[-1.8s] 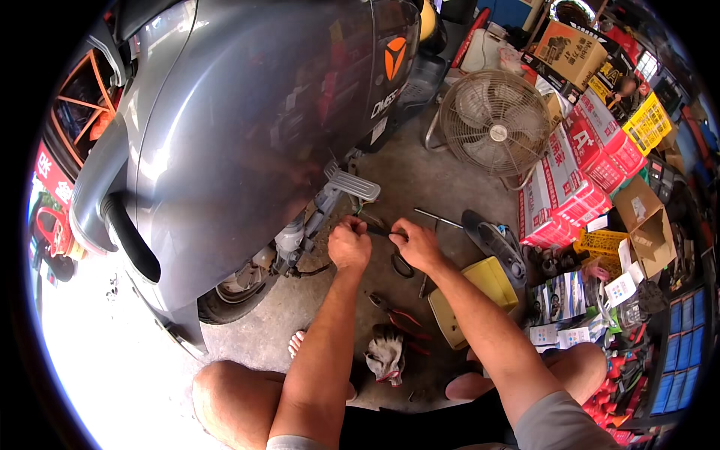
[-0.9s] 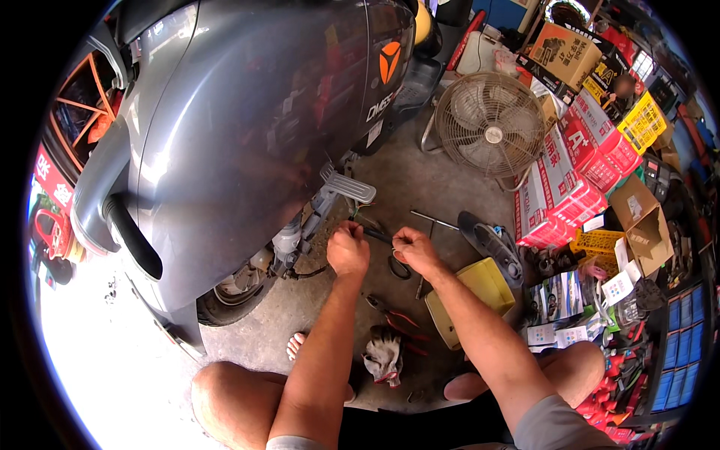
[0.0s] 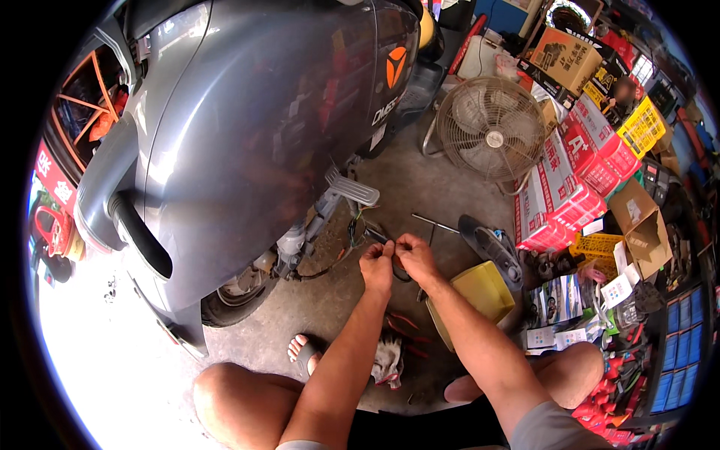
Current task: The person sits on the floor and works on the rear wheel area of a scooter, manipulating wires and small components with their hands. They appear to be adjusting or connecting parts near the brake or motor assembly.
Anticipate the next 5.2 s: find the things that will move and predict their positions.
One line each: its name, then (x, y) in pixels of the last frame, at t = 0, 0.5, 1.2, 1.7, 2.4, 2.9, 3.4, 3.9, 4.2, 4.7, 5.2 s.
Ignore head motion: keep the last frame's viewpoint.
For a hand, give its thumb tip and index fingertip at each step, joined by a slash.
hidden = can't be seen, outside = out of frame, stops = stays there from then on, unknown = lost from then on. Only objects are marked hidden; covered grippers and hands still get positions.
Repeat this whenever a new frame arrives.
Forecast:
roll of black electrical tape: (396, 250) (396, 261) (473, 298) (476, 303) stops
strip of black tape: (376, 235) (373, 235) (372, 234) (367, 237) (349, 234) (349, 235) (348, 235) (346, 232) (350, 233) (340, 233) (329, 236)
left hand: (389, 242)/(390, 251) (386, 239)/(384, 247) (386, 244)/(381, 247) (378, 252)/(378, 242) (355, 261)/(352, 256) (342, 235)/(338, 234) (346, 233)/(337, 233) (339, 230)/(333, 232) (339, 229)/(333, 230) (344, 235)/(333, 231) (334, 237)/(331, 235)
right hand: (396, 244)/(395, 246) (393, 244)/(391, 245) (470, 305)/(475, 295) (395, 231)/(393, 239) (359, 234)/(358, 234) (360, 237)/(356, 236) (358, 238)/(354, 234) (360, 238)/(354, 235) (369, 230)/(370, 223) (343, 236)/(339, 235) (331, 231)/(328, 230)

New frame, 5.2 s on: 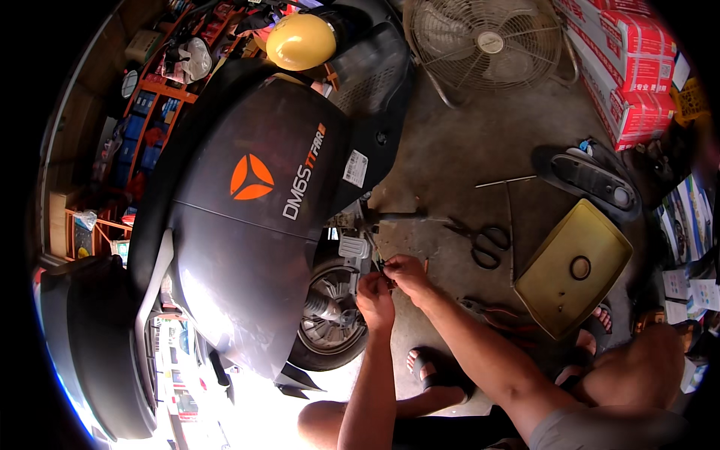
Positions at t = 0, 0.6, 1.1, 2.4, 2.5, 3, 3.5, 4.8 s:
strip of black tape: (384, 273) (384, 271) (383, 269) (393, 255) (392, 255) (394, 257) (393, 259) (389, 274)
left hand: (379, 278)/(379, 276) (381, 269)/(377, 273) (377, 269)/(367, 270) (390, 263)/(389, 265) (389, 263)/(387, 266) (385, 266)/(386, 268) (384, 266)/(385, 268) (381, 272)/(382, 269)
right hand: (382, 269)/(381, 268) (385, 270)/(387, 265) (385, 270)/(393, 265) (396, 249)/(396, 257) (396, 249)/(395, 256) (408, 241)/(400, 245) (402, 247)/(403, 249) (387, 265)/(388, 264)

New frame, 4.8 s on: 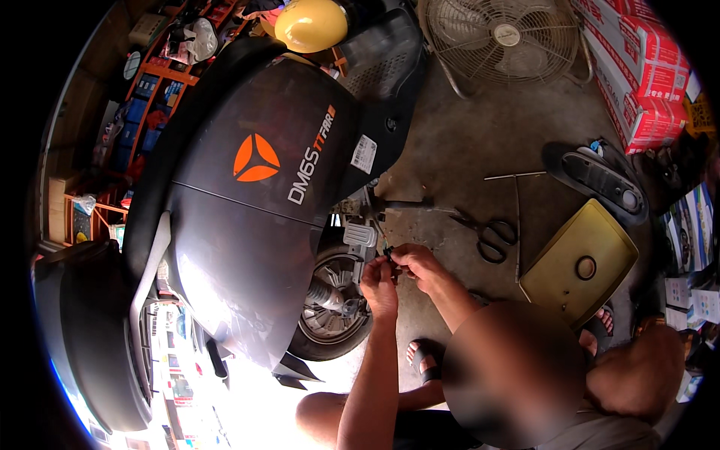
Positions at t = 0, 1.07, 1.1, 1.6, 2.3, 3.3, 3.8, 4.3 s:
strip of black tape: (393, 264) (402, 247) (400, 249) (403, 247) (404, 252) (404, 257) (402, 255) (391, 264)
left hand: (385, 262)/(386, 259) (387, 261)/(385, 256) (389, 261)/(386, 256) (393, 257)/(389, 255) (393, 250)/(390, 256) (394, 252)/(388, 258) (396, 258)/(390, 256) (386, 267)/(383, 262)
right hand: (392, 255)/(392, 254) (399, 248)/(400, 252) (400, 247)/(401, 252) (404, 249)/(405, 254) (404, 250)/(400, 257) (409, 259)/(399, 264) (414, 258)/(413, 257) (394, 258)/(393, 260)

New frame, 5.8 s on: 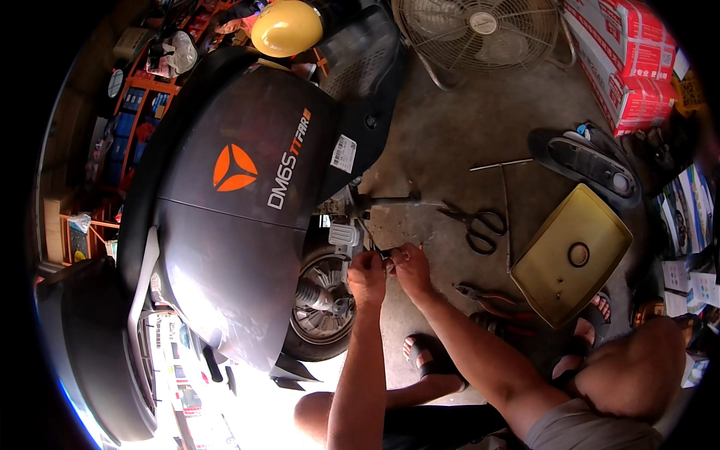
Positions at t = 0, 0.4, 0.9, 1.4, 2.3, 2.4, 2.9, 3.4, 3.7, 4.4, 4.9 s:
right hand: (395, 252)/(393, 257) (397, 253)/(394, 257) (398, 255)/(394, 260) (398, 255)/(393, 260) (399, 257)/(395, 254) (393, 256)/(390, 255) (384, 258)/(383, 258) (384, 259)/(382, 258) (384, 264)/(389, 258) (391, 261)/(392, 264) (392, 257)/(390, 263)

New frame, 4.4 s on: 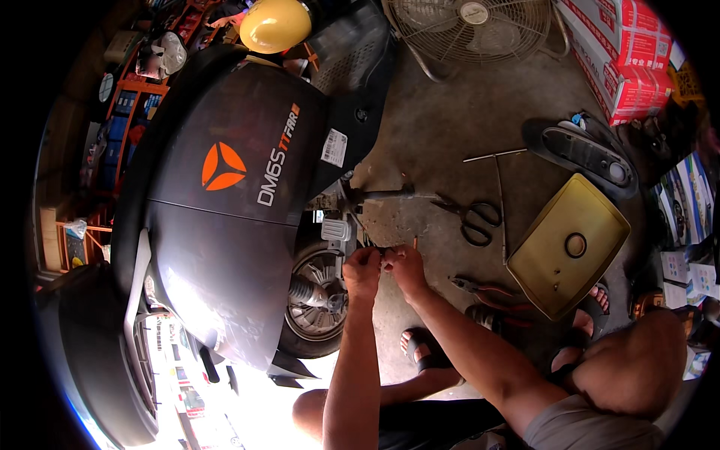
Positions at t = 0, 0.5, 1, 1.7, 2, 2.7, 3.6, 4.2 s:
strip of black tape: (382, 252) hidden hidden (384, 255) (383, 259) (383, 269) (379, 260) hidden
right hand: (385, 254)/(386, 258) (386, 250)/(385, 257) (387, 251)/(384, 260) (389, 256)/(385, 257) (393, 260)/(395, 257) (378, 251)/(374, 255) (381, 251)/(382, 248) (380, 244)/(380, 244)

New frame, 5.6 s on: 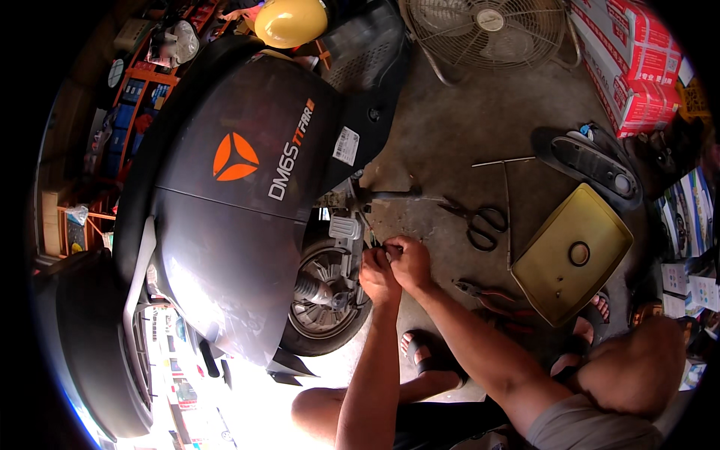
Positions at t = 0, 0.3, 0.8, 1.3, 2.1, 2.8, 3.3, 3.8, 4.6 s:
right hand: (390, 247)/(387, 244) (397, 250)/(397, 247) (381, 250)/(382, 253) (381, 254)/(381, 252) (379, 236)/(382, 249) (388, 250)/(390, 248) (383, 249)/(386, 249) (379, 250)/(381, 250) (374, 247)/(382, 250)

